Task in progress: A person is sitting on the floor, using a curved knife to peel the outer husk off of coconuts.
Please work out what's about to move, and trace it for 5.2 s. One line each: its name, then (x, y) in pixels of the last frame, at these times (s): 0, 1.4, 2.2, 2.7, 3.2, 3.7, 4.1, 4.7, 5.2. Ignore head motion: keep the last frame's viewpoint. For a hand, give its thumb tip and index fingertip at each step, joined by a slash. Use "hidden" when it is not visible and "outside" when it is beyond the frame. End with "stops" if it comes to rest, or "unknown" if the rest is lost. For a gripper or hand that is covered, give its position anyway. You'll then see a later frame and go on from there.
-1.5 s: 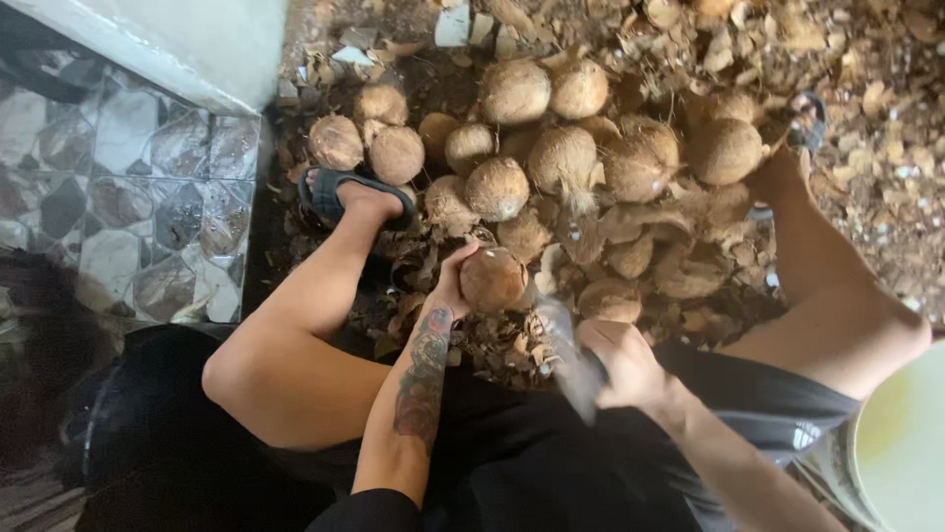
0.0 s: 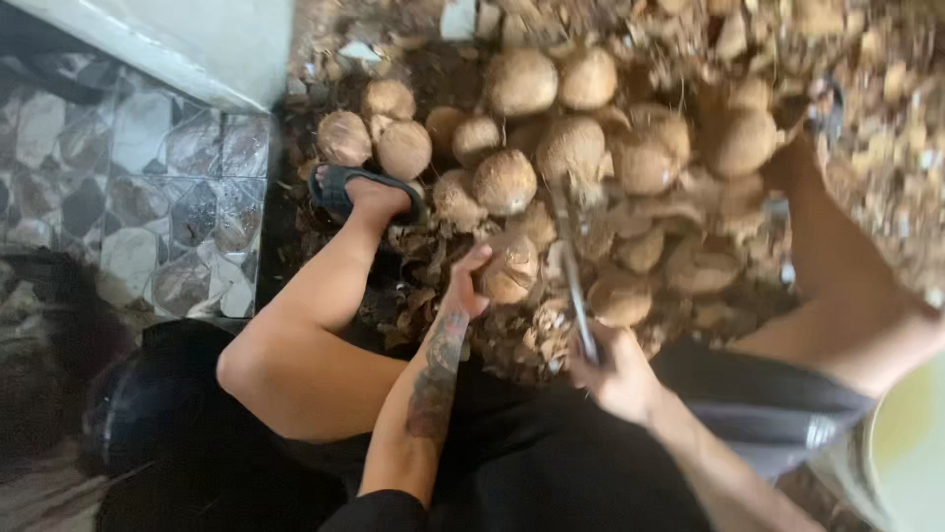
brown coconut: (506, 269) (499, 265) (495, 259) (489, 251) (499, 251) (498, 242) (485, 238) (496, 259) (493, 243)
curved knife: (576, 288) (570, 290) (541, 296) (551, 333) (635, 302) (533, 274) (567, 234) (577, 282) (576, 259)
left hand: (481, 262)/(486, 261) (465, 236)/(485, 237) (479, 237)/(495, 243) (491, 257)/(471, 228) (487, 237)/(490, 229) (482, 228)/(483, 205) (456, 232)/(465, 213) (476, 230)/(496, 235) (468, 227)/(492, 230)
right hand: (570, 364)/(572, 372) (578, 351)/(569, 344) (545, 359)/(552, 331) (556, 380)/(557, 363) (566, 358)/(560, 351) (536, 365)/(543, 375) (523, 340)/(535, 333) (568, 340)/(585, 318) (577, 334)/(574, 339)

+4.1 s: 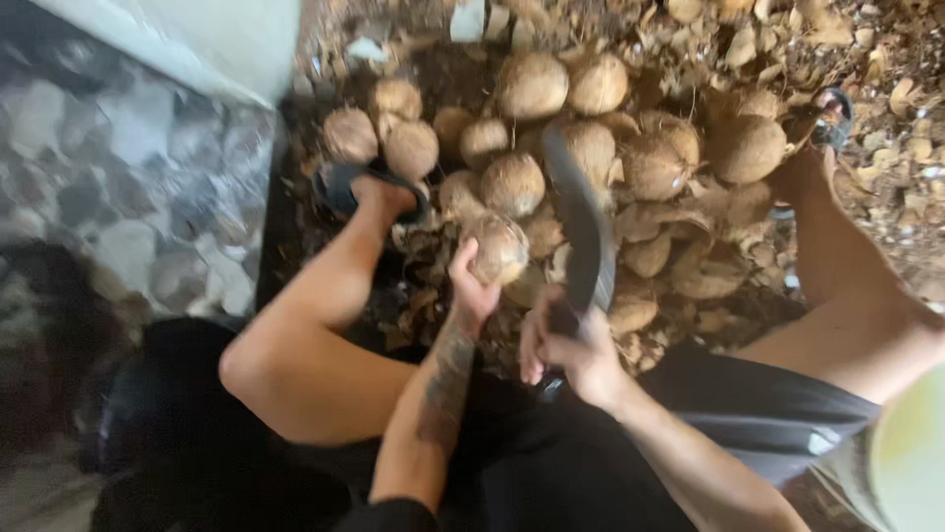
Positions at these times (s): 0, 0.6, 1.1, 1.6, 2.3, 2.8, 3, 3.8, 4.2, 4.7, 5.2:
brown coconut: (496, 251) (506, 272) (503, 256) (498, 261) (505, 269) (500, 255) (498, 266) (510, 260) (517, 277) (503, 265) (494, 263)
curved knife: (585, 251) (591, 299) (589, 275) (578, 279) (598, 298) (574, 289) (568, 327) (597, 280) (552, 302) (550, 307) (627, 345)
left hand: (468, 245)/(476, 226) (488, 243)/(506, 249) (479, 240)/(501, 243) (465, 246)/(488, 237) (492, 262)/(494, 238) (465, 231)/(483, 232) (478, 245)/(490, 253) (481, 240)/(497, 239) (504, 247)/(506, 257) (483, 247)/(492, 249) (465, 250)/(481, 245)
right hand: (539, 356)/(552, 350) (581, 357)/(600, 335) (589, 350)/(585, 355) (573, 351)/(589, 354) (577, 371)/(580, 366) (572, 368)/(573, 346) (562, 380)/(563, 366) (595, 347)/(596, 369) (578, 366)/(574, 338) (568, 370)/(575, 371) (587, 375)/(587, 392)

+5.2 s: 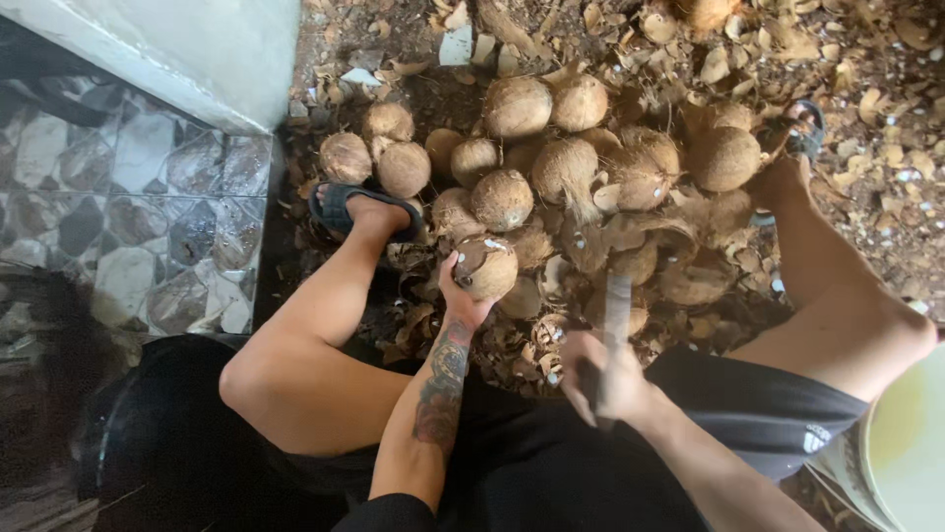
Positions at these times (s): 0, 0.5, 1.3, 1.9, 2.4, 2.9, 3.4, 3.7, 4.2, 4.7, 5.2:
brown coconut: (486, 267) (493, 264) (506, 275) (501, 274) (502, 276) (507, 268) (499, 263) (498, 277) (505, 275) (507, 263) (490, 260)
curved knife: (614, 340) (666, 351) (557, 310) (560, 325) (654, 312) (567, 283) (566, 286) (592, 343) (603, 290) (541, 292) (655, 332)
left hand: (457, 256)/(473, 251) (467, 249)/(482, 246) (479, 260)/(487, 260) (470, 249)/(488, 248) (485, 251)/(498, 255) (479, 251)/(491, 255) (464, 252)/(485, 243) (478, 252)/(496, 258) (495, 258)/(502, 257) (489, 259)/(490, 239) (479, 263)/(478, 233)
right hand: (576, 371)/(577, 387) (570, 378)/(578, 373) (568, 377)/(569, 380) (575, 374)/(579, 369) (582, 350)/(591, 363) (564, 354)/(571, 361) (561, 346)/(564, 347) (568, 369)/(564, 358) (572, 356)/(565, 347) (542, 356)/(546, 360) (579, 347)/(577, 372)

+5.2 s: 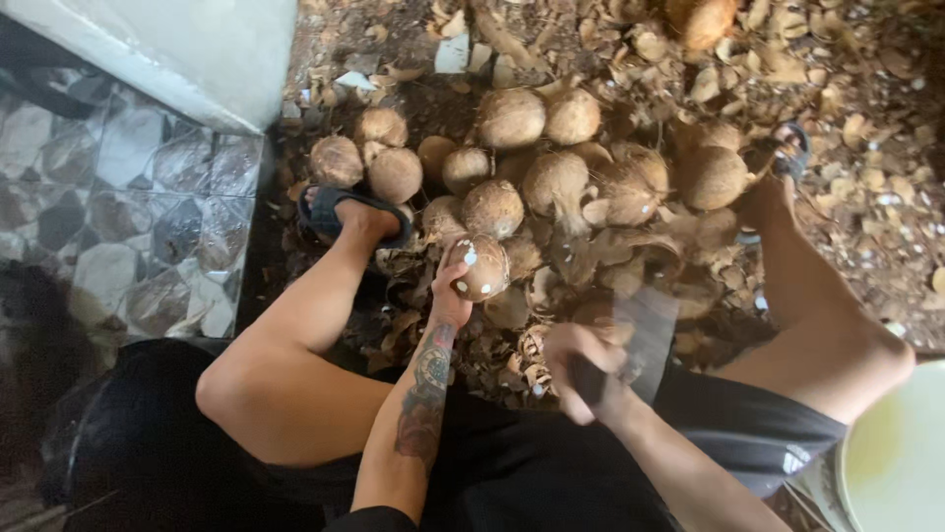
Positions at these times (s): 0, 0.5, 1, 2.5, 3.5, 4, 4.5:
brown coconut: (478, 267) (479, 290) (483, 278) stops
curved knife: (638, 347) (606, 318) (555, 315) (523, 312) (620, 293) (582, 286) (563, 304)
left hand: (467, 271)/(466, 240) (462, 264)/(473, 270) (455, 258)/(471, 260) (454, 257)/(466, 255) (471, 253)/(489, 255) (479, 256)/(486, 260) (477, 260)/(485, 265)
right hand: (563, 360)/(560, 385) (552, 363)/(551, 353) (545, 377)/(548, 376) (534, 370)/(535, 368) (576, 353)/(576, 357) (581, 354)/(582, 350) (579, 330)/(560, 332)

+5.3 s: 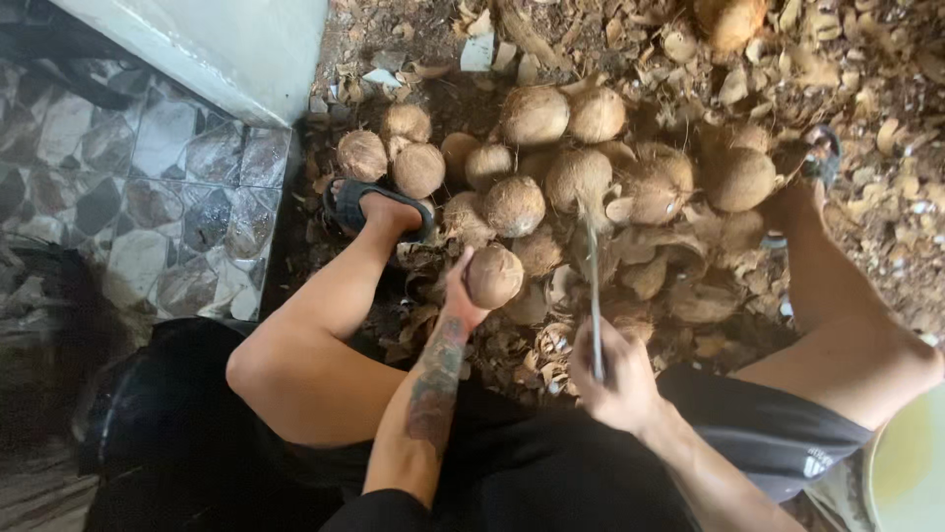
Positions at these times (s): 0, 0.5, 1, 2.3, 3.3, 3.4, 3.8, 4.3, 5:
brown coconut: (492, 276) (498, 269) (499, 272) (504, 280) (500, 280) (510, 277) (509, 291) (497, 276) (506, 272)
curved knife: (595, 296) (537, 300) (561, 293) (566, 286) (526, 324) (541, 307) (552, 368) (551, 314) (536, 328)
left hand: (471, 254)/(492, 256) (479, 245)/(496, 250) (475, 241)/(498, 237) (483, 244)/(507, 239) (491, 247)/(504, 260) (496, 243)/(508, 253) (497, 262)/(513, 266) (473, 234)/(491, 246) (494, 246)/(503, 256)
right hand: (580, 369)/(574, 365) (547, 367)/(552, 358) (572, 366)/(573, 363) (562, 342)/(564, 328) (561, 374)/(558, 344) (555, 365)/(564, 351) (551, 374)/(562, 360) (573, 368)/(566, 329) (563, 373)/(560, 341)

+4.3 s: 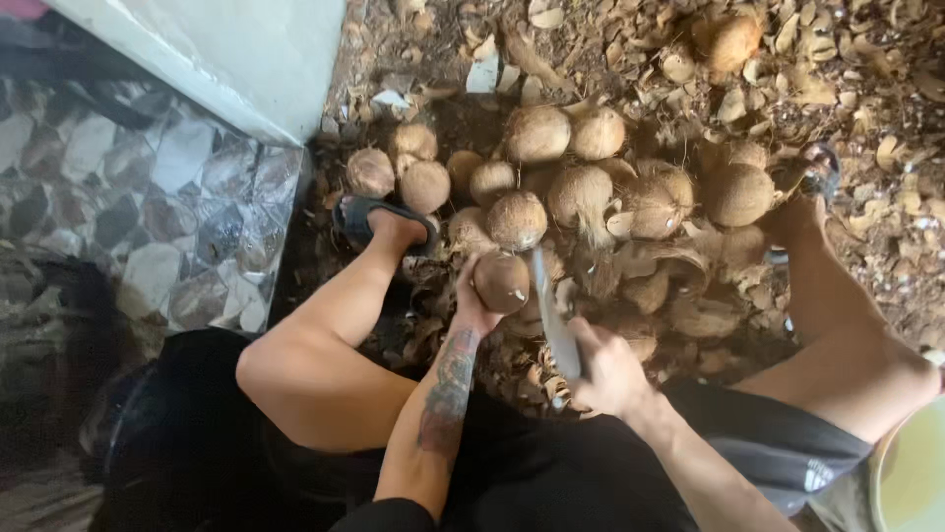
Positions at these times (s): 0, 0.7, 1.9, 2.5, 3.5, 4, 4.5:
brown coconut: (501, 282) (510, 278) (513, 276) (508, 292) (483, 249) (235, 148) (169, 392)
curved knife: (554, 322) (539, 335) (550, 315) (604, 161) (618, 213) (592, 227) (562, 242)
left hand: (478, 240)/(496, 253) (499, 252)/(508, 263) (494, 258)/(509, 262) (487, 269)/(506, 275) (448, 231)/(477, 231) (145, 166)/(179, 130) (88, 412)/(131, 386)
right hand: (573, 375)/(568, 336) (564, 380)/(562, 348) (571, 367)/(569, 339) (598, 200)/(625, 168) (604, 208)/(614, 178) (269, 131)/(269, 145) (171, 355)/(181, 353)

